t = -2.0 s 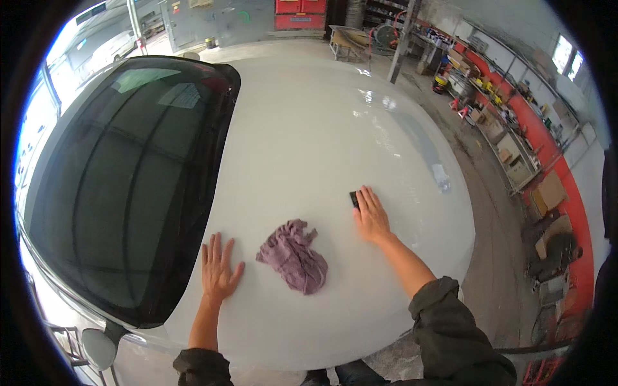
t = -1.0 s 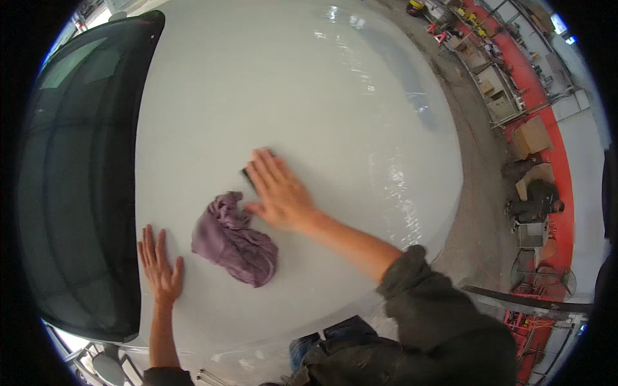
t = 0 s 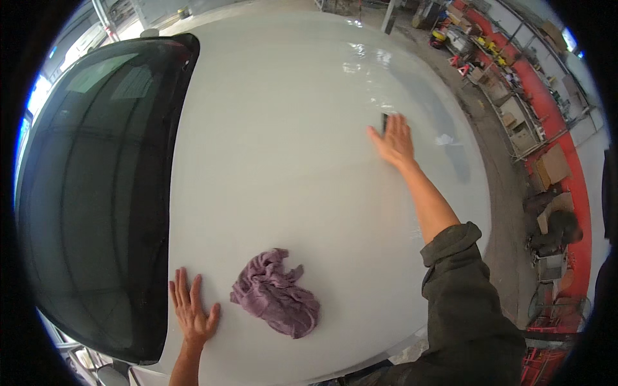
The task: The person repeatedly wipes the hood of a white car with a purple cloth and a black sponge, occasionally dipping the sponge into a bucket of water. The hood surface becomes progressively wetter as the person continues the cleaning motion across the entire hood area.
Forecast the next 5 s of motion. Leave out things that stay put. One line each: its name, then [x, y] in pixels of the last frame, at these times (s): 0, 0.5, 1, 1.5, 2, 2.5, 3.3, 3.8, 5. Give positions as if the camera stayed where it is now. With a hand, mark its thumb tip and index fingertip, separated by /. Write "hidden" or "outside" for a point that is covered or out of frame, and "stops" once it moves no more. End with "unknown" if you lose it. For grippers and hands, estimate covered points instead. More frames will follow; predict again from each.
black sponge pad: [390, 124] [251, 166] [282, 138] [257, 106] [221, 96] [207, 96] [202, 101] [226, 116] [366, 139]
left hand: [215, 305]/[196, 278] [218, 304]/[199, 276] [221, 301]/[203, 274] [229, 297]/[210, 267] [228, 299]/[211, 270] [231, 305]/[217, 276] [232, 310]/[215, 281] [227, 309]/[208, 281] [214, 308]/[195, 283]
right hand: [367, 130]/[392, 114] [240, 187]/[246, 153] [292, 114]/[294, 104] [237, 127]/[248, 99] [204, 121]/[210, 95] [187, 117]/[198, 93] [183, 122]/[195, 94] [208, 146]/[216, 115] [343, 183]/[335, 143]

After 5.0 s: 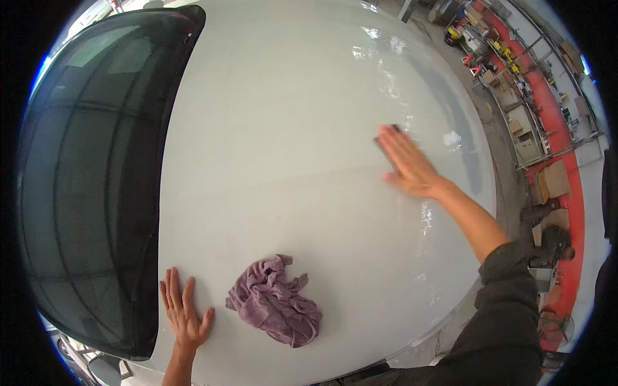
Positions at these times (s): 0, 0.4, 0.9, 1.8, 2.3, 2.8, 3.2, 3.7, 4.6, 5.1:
black sponge pad: [390, 140] [207, 152] [426, 121] [447, 115] [203, 110] [410, 87] [254, 73] [324, 66] [196, 83] [433, 90]
right hand: [359, 184]/[355, 139] [206, 215]/[194, 161] [402, 140]/[407, 111] [415, 117]/[429, 100] [185, 157]/[190, 114] [382, 91]/[397, 76] [221, 108]/[240, 71] [296, 87]/[309, 62] [178, 115]/[189, 80] [407, 88]/[425, 79]

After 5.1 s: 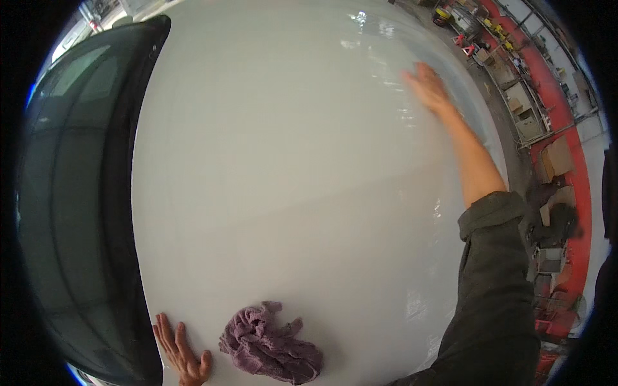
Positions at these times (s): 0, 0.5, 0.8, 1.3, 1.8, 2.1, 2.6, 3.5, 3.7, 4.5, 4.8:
black sponge pad: [423, 73] [376, 101] [405, 108] [190, 142] [169, 192] [173, 90] [170, 80] [142, 169] [165, 101] [172, 229] [435, 172]
left hand: [203, 351]/[175, 322] [195, 349]/[168, 322] [201, 347]/[175, 321] [210, 344]/[184, 318] [217, 347]/[193, 316] [224, 344]/[200, 312] [224, 347]/[200, 316] [219, 353]/[195, 324] [221, 347]/[197, 317] [206, 343]/[181, 316] [202, 342]/[178, 316]
right hand: [393, 74]/[412, 61] [355, 133]/[362, 96] [367, 124]/[390, 96] [180, 192]/[176, 146] [182, 233]/[162, 189] [152, 133]/[162, 93] [146, 123]/[157, 87] [154, 209]/[138, 169] [140, 148]/[151, 106] [196, 287]/[166, 243] [404, 215]/[404, 173]

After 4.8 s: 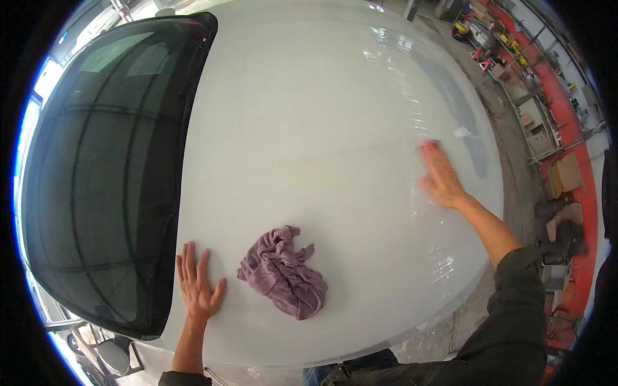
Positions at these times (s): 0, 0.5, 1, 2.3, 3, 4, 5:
black sponge pad: [432, 152] [297, 160] [433, 197] [395, 233] [523, 274] [530, 292] [463, 154]
purple cloth: [283, 273] [283, 273] [283, 273] [283, 273] [241, 250] [392, 173] [392, 173]
left hand: [222, 279]/[205, 252] [216, 273]/[199, 245] [222, 282]/[193, 271] [334, 325]/[304, 317] [237, 252]/[204, 241] [450, 265]/[443, 250] [452, 192]/[439, 176]
right hand: [407, 186]/[407, 152] [304, 212]/[303, 172] [422, 223]/[439, 198] [432, 270]/[428, 252] [522, 264]/[518, 263] [526, 284]/[520, 283] [475, 282]/[472, 284]

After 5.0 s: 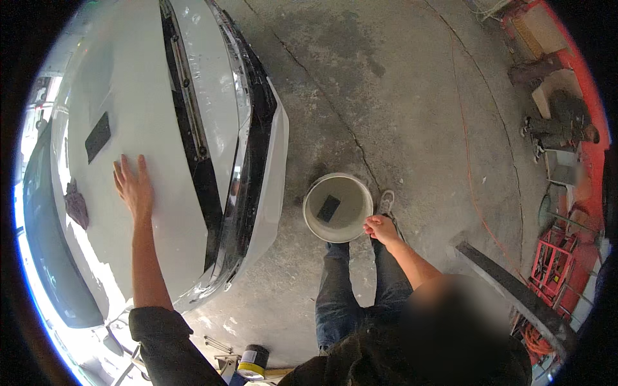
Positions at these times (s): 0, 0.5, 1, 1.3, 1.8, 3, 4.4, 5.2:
white and blue water bucket: [338, 207] [336, 212] [340, 207] [338, 204] [338, 209] [343, 168] [356, 45] [316, 9]
left hand: [137, 161]/[118, 159] [141, 177]/[116, 170] [142, 174]/[116, 171] [146, 173]/[116, 172] [153, 171]/[121, 168] [161, 81]/[133, 74] [138, 25]/[119, 36] [139, 22]/[119, 32]
right hand: [364, 219]/[362, 220] [316, 187]/[324, 184] [305, 221]/[310, 216] [302, 223]/[308, 219] [315, 218]/[319, 209] [342, 179]/[354, 183] [367, 61]/[373, 63] [323, 4]/[328, 6]

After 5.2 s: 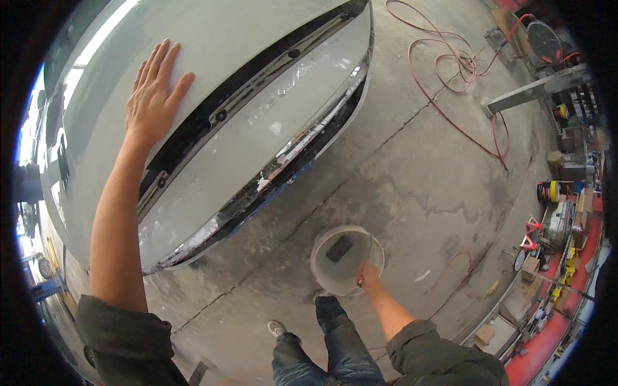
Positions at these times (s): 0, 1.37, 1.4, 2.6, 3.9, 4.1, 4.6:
black sponge pad: [64, 169] [64, 169] [64, 169] [64, 169] outside outside outside
white and blue water bucket: [347, 261] [382, 189] stops
left hand: [193, 72]/[178, 39] [220, 79]/[210, 51] [214, 79]/[211, 52] [129, 94]/[117, 89] [89, 101]/[80, 97] [87, 105]/[78, 100] [90, 99]/[81, 93]
right hand: [364, 262]/[360, 269] [345, 248]/[345, 250] [352, 238]/[352, 239] [180, 65]/[192, 53] outside [153, 7]/outside [147, 3]/outside

